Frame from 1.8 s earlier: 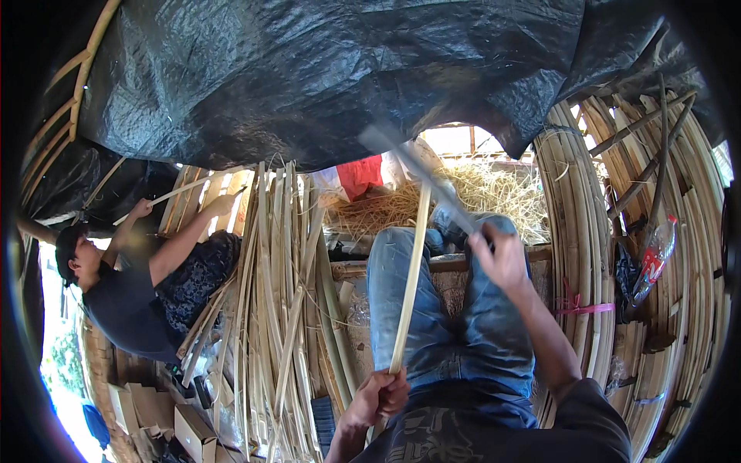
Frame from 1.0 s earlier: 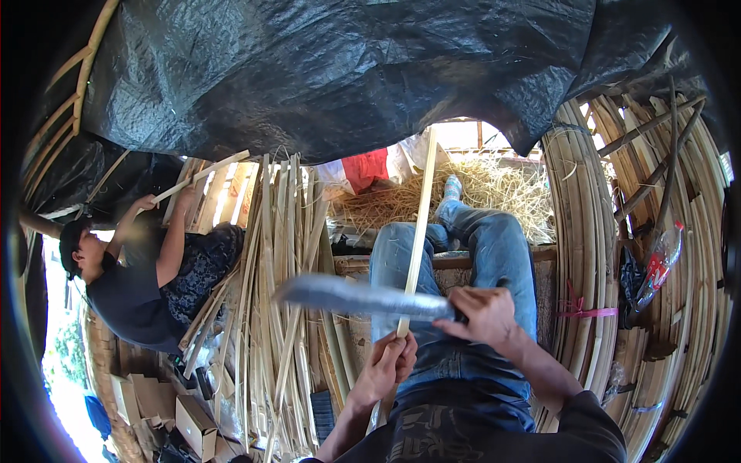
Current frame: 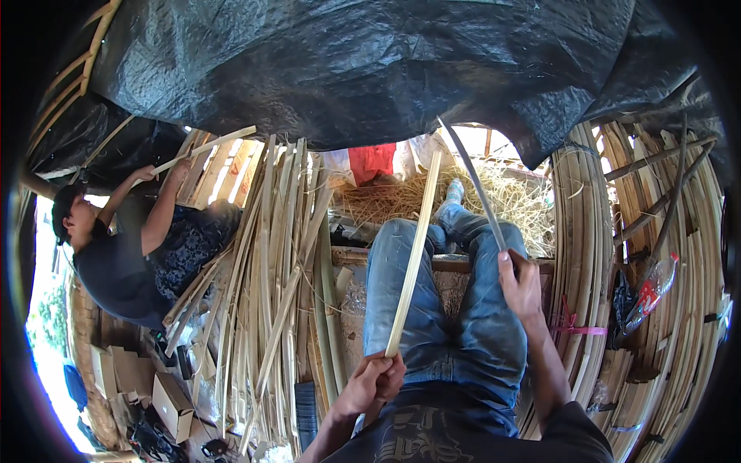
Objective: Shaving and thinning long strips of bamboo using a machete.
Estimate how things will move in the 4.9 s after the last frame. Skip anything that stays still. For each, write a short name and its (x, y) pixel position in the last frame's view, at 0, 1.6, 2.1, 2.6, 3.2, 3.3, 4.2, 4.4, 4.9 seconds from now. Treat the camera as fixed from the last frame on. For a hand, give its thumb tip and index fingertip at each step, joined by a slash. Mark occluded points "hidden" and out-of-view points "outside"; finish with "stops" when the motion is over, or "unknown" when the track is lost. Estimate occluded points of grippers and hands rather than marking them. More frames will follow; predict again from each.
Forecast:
machete: (480, 194) (437, 222) (370, 303) (387, 295) (382, 321) (392, 302) (392, 322) (457, 239) (373, 292)
long pale bamboo strip: (408, 289) (419, 264) (430, 249) (428, 248) (445, 263) (422, 258) (449, 269) (367, 257) (445, 269)
left hand: (390, 356)/(389, 373) (391, 335)/(400, 357) (396, 330)/(400, 357) (400, 325)/(404, 352) (409, 333)/(413, 356) (389, 342)/(391, 368) (407, 344)/(409, 366) (356, 338)/(364, 364) (418, 330)/(418, 335)
right hand: (503, 251)/(505, 264) (450, 298)/(447, 283) (432, 321)/(463, 298) (447, 320)/(470, 299) (433, 334)/(464, 310) (451, 317)/(479, 294) (444, 326)/(473, 305) (489, 288)/(511, 273) (430, 324)/(461, 309)

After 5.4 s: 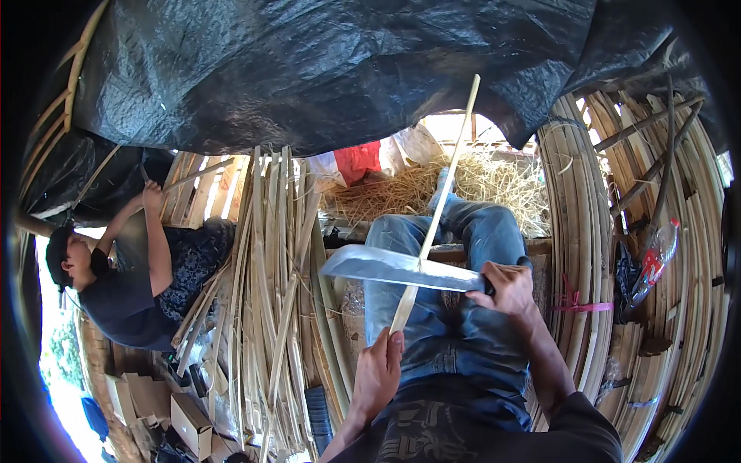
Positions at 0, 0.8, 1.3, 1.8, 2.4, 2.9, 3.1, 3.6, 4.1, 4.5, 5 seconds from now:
machete: (411, 272) (373, 272) (403, 242) (414, 245) (408, 275) (426, 241) (515, 169) (447, 204) (417, 261) (397, 311) (432, 222)
long pale bamboo strip: (421, 260) (419, 253) (408, 255) (409, 264) (411, 259) (410, 262) (411, 257) (414, 269) (421, 280) (421, 263) (416, 274)
left hand: (393, 333)/(395, 347) (404, 320)/(399, 318) (393, 324)/(389, 321) (390, 332)/(388, 336) (391, 331)/(389, 334) (389, 335)/(387, 341) (388, 338)/(390, 355) (389, 346)/(392, 367) (397, 343)/(397, 359) stops
right hand: (464, 292)/(491, 277) (427, 304)/(454, 290) (444, 292)/(468, 280) (463, 278)/(491, 269) (459, 291)/(486, 278) (478, 271)/(497, 264) (518, 228)/(523, 244) (479, 261)/(500, 258) (465, 289)/(491, 272) (449, 311)/(476, 291) (472, 272)/(494, 257)

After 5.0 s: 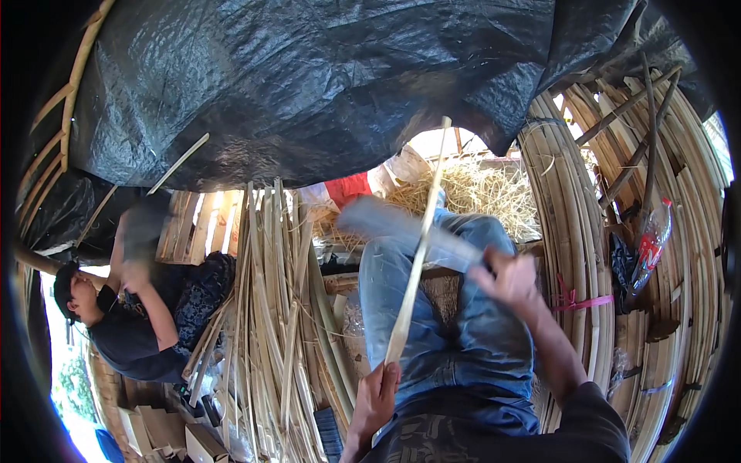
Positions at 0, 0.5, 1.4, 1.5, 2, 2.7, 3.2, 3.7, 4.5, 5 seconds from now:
machete: (423, 240) (465, 176) (528, 151) (508, 180) (358, 304) (369, 319) (397, 217) (435, 216) (439, 200) (433, 198)
long pale bamboo strip: (411, 292) (429, 301) (376, 312) (391, 309) (384, 312) (384, 348) (370, 364) (394, 324) (413, 299) (408, 299)
left hand: (395, 360)/(398, 376) (400, 380)/(402, 396) (376, 395)/(373, 396) (381, 380)/(385, 387) (383, 357)/(379, 362) (382, 395)/(380, 400) (370, 430)/(368, 436) (382, 401)/(386, 419) (398, 420)/(395, 436) (399, 419)/(394, 429)
right hand: (466, 284)/(487, 267) (493, 217)/(504, 221) (537, 178)/(523, 208) (518, 199)/(509, 233) (396, 322)/(415, 315) (403, 327)/(428, 315) (415, 240)/(440, 243) (431, 246)/(413, 257) (416, 282)/(414, 280) (411, 282)/(412, 279)

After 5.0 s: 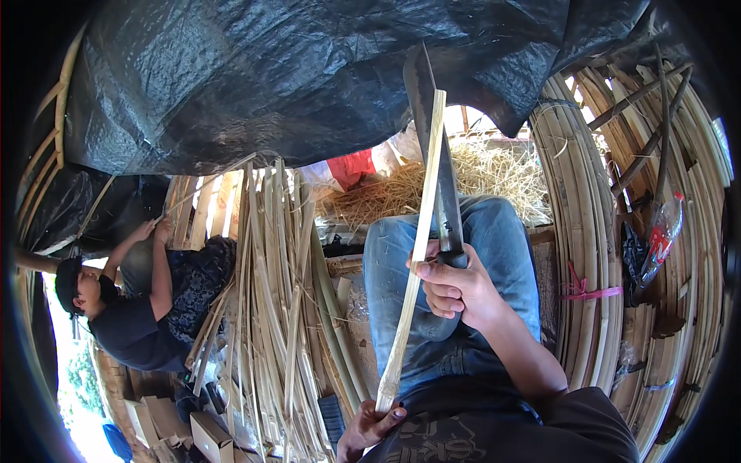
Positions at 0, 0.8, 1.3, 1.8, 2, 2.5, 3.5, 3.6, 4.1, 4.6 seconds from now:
machete: (441, 179) (373, 301) (379, 296) (390, 243) (385, 237) (378, 279) (376, 297) (376, 292) (380, 265) (384, 249)
long pale bamboo strip: (413, 284) (388, 333) (382, 372) (394, 407) (379, 392) (369, 355) (380, 373) (381, 387) (381, 419) (399, 369)
left hand: (404, 409)/(399, 418) (380, 376)/(389, 399) (375, 416)/(381, 440) outside (368, 448)/outside (365, 385)/(373, 394) (380, 403)/(384, 420) (379, 421)/(382, 435) outside (384, 406)/(381, 410)
right hand: (418, 270)/(418, 266) (406, 307)/(431, 296) (414, 306)/(439, 292) (417, 263)/(442, 263) (416, 260)/(437, 263) (410, 293)/(433, 281) (413, 307)/(438, 291) (413, 304)/(438, 289) (413, 283)/(438, 275) (413, 271)/(437, 269)

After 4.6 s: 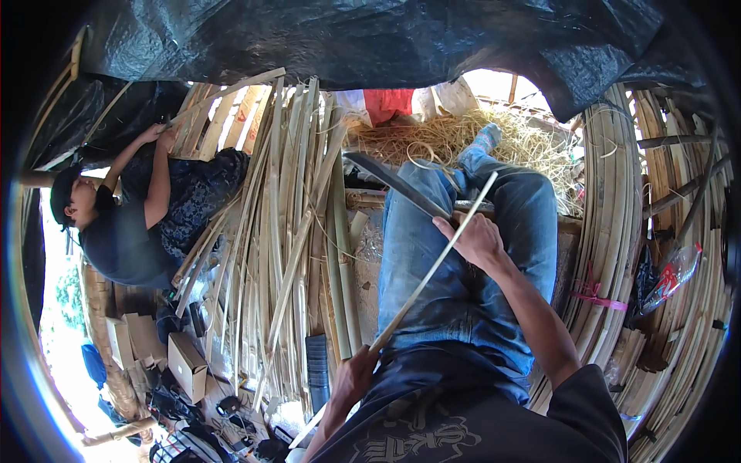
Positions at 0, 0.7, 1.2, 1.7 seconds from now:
machete: (411, 192) (406, 182) (404, 201) (391, 227)
long pale bamboo strip: (396, 321) (386, 270) (387, 290) (375, 320)
left hand: (373, 356)/(368, 360) (386, 287)/(389, 300) (384, 317)/(380, 320) (374, 351)/(371, 356)
right hand: (437, 221)/(459, 227) (436, 224)/(450, 225) (428, 230)/(451, 234) (425, 255)/(449, 245)

